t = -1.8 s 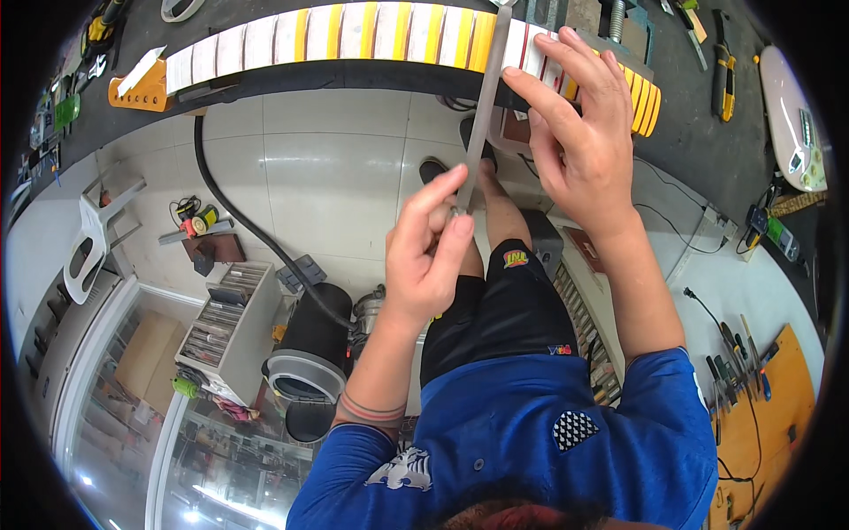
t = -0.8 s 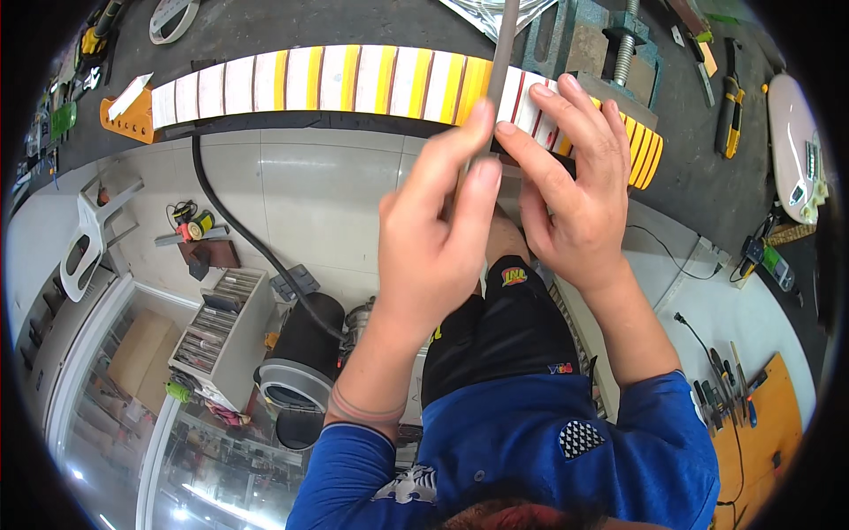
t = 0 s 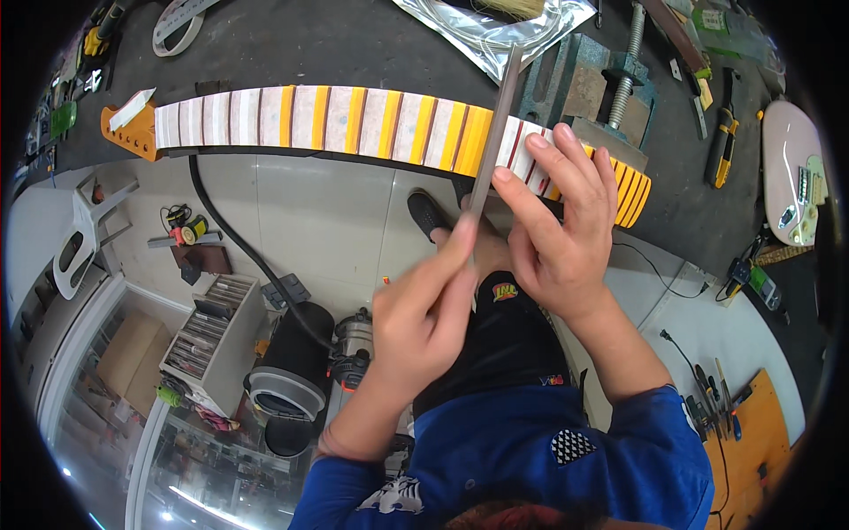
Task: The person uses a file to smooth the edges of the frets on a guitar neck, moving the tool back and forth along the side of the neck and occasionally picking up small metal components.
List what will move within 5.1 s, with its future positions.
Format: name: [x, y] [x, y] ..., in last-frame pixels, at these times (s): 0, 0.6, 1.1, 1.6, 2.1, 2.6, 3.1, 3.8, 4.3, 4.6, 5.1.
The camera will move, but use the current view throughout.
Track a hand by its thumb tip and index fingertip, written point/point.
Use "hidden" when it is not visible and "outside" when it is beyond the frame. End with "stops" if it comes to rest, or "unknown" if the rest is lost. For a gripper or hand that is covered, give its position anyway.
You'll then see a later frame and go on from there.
metal fret file: [494, 140] [509, 87] [507, 104] [503, 123] [489, 163] [479, 194] [450, 236] [485, 191] [471, 228] [450, 259] [469, 222]
left hand: [462, 275]/[467, 231] [479, 241]/[482, 186] [477, 251]/[477, 202] [469, 262]/[472, 220] [466, 270]/[468, 231] [454, 294]/[457, 264] [433, 322]/[422, 295] [457, 291]/[457, 255] [446, 314]/[445, 287] [435, 336]/[433, 318] [438, 315]/[449, 287]

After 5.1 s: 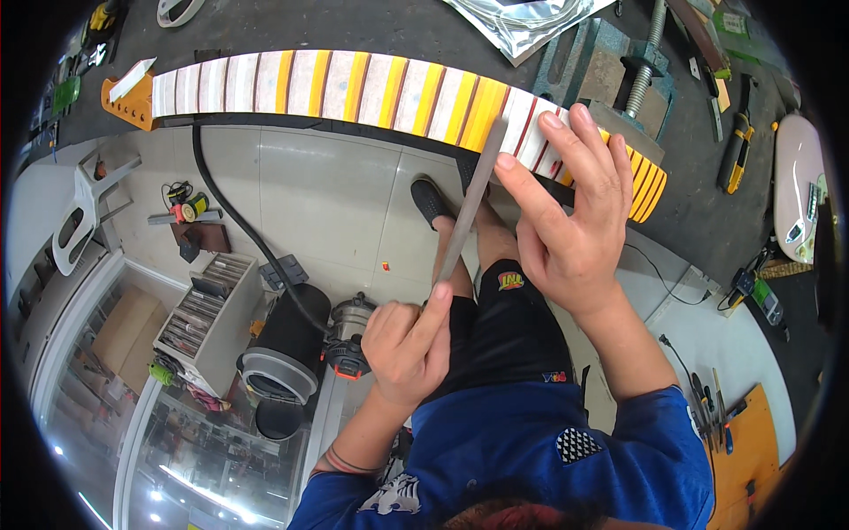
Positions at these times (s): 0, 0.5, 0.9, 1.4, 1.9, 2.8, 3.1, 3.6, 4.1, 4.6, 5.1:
metal fret file: [471, 207] [468, 204] [463, 214] [464, 217] [469, 204] [470, 202] [501, 113] [489, 154] [477, 187] [467, 214] [456, 233]
left hand: [433, 303]/[446, 273] [435, 301]/[448, 268] [425, 306]/[442, 274] [433, 306]/[444, 271] [438, 298]/[450, 262] [433, 300]/[449, 267] [462, 249]/[479, 198] [452, 264]/[467, 226] [445, 286]/[454, 252] [435, 299]/[447, 270] [433, 315]/[437, 292]
right hand: [521, 202]/[500, 161] [521, 200]/[498, 154] [527, 199]/[498, 152] [534, 200]/[497, 151] [527, 199]/[500, 151] [530, 198]/[499, 149] [540, 196]/[502, 147] unknown

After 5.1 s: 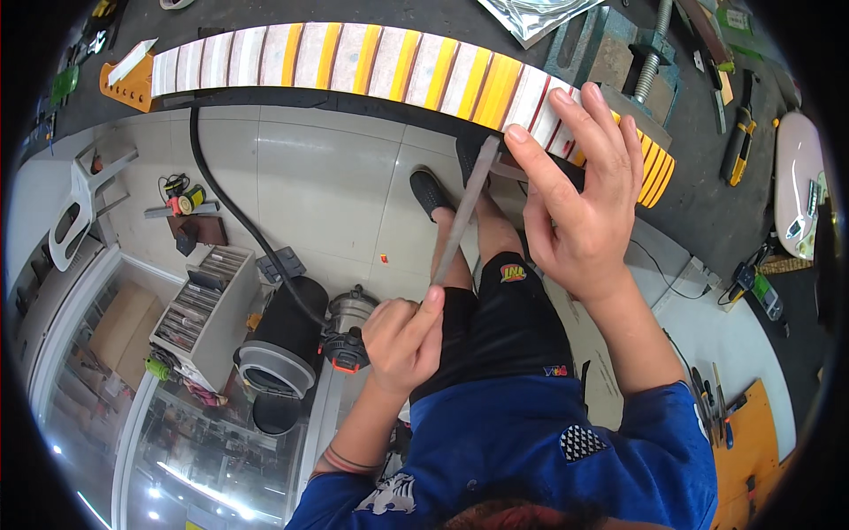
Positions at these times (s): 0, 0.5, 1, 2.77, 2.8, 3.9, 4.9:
metal fret file: [463, 217] [470, 203] [476, 179] [470, 206] [473, 200] [465, 215] [502, 126]
left hand: [438, 302]/[444, 277] [429, 294]/[445, 268] [444, 273]/[453, 240] [439, 297]/[446, 271] [438, 293]/[448, 266] [439, 304]/[443, 281] [453, 258]/[468, 215]

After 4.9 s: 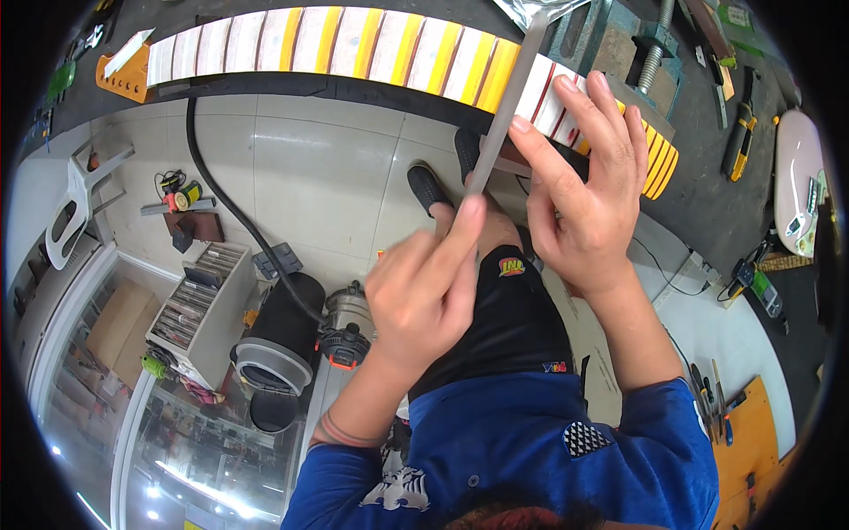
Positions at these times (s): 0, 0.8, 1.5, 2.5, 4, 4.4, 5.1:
metal fret file: [504, 117] [490, 132] [475, 115] [486, 176] [523, 68] [504, 122] [507, 121]
left hand: [453, 251]/[469, 207] [451, 267]/[465, 221] [439, 239]/[427, 175] [451, 276]/[457, 229] [482, 227]/[491, 163] [467, 257]/[474, 200] [475, 245]/[481, 186]
right hand: [551, 172]/[509, 129] [536, 175]/[505, 128] [532, 178]/[512, 124] [532, 179]/[518, 122] [528, 176]/[515, 121] [557, 172]/[518, 122] [554, 172]/[519, 119]

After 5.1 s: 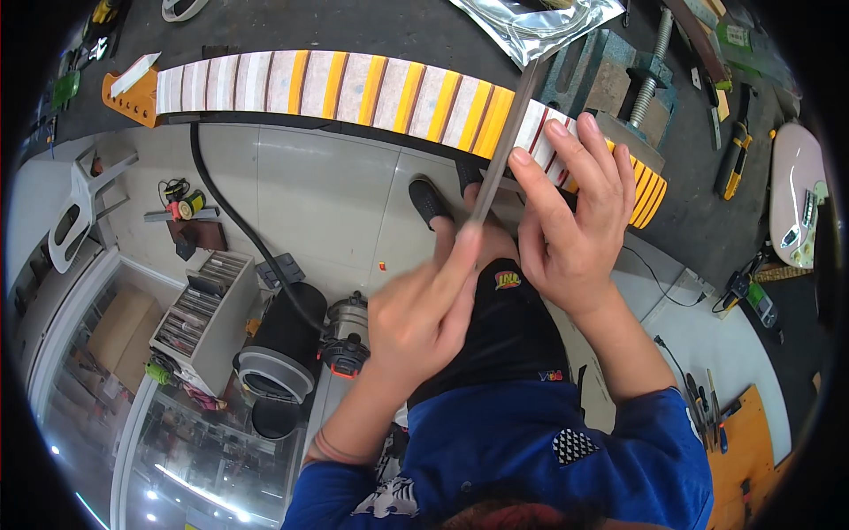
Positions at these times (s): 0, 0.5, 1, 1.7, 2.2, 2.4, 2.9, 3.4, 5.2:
metal fret file: [500, 154] [483, 195] [439, 206] [512, 133] [514, 109] [495, 162] [466, 216] [522, 97] [484, 191]
left hand: [469, 270]/[474, 219] [447, 296]/[451, 258] [420, 309]/[409, 272] [472, 260]/[476, 210] [475, 240]/[484, 188] [453, 276]/[459, 239] [433, 314]/[430, 281] [485, 229]/[490, 159] [438, 305]/[449, 261]

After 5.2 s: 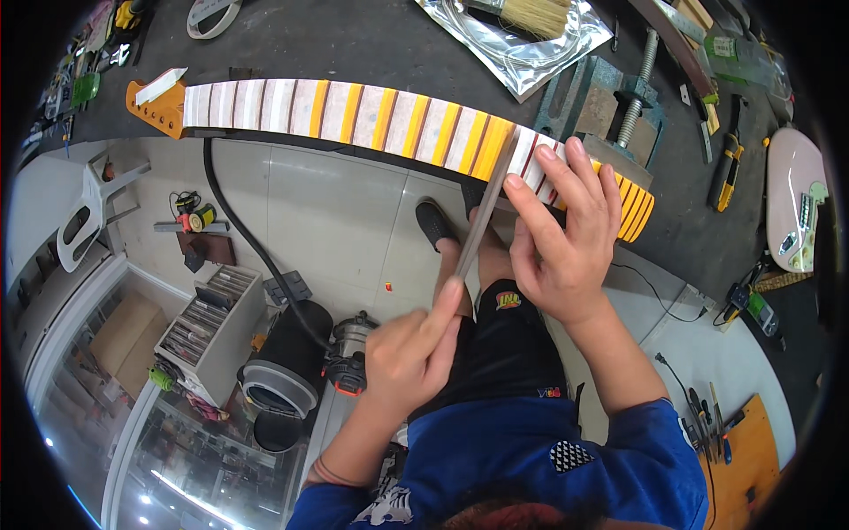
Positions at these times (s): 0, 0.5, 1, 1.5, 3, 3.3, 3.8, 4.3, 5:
metal fret file: [484, 212] [499, 184] [428, 306] [318, 404] [181, 270] [188, 262] [217, 315] [211, 308] [240, 298]
yellow-handled paintbrush: [511, 8] [511, 8] [511, 8] [511, 8] outside [535, 105] [475, 320] [558, 278] [657, 146]
left hand: [441, 319]/[451, 277] [468, 294]/[474, 245] [420, 373]/[413, 347] [309, 415]/[317, 404] [180, 333]/[190, 332] [182, 317]/[192, 312] [214, 352]/[221, 344] [215, 334]/[234, 332] [245, 339]/[265, 335]
right hand: [534, 224]/[508, 180] [538, 221]/[509, 179] [536, 213]/[517, 160] [327, 414]/[306, 391] outside [535, 126]/[534, 89] [514, 248]/[474, 203] [527, 233]/[564, 181] [634, 149]/[650, 136]

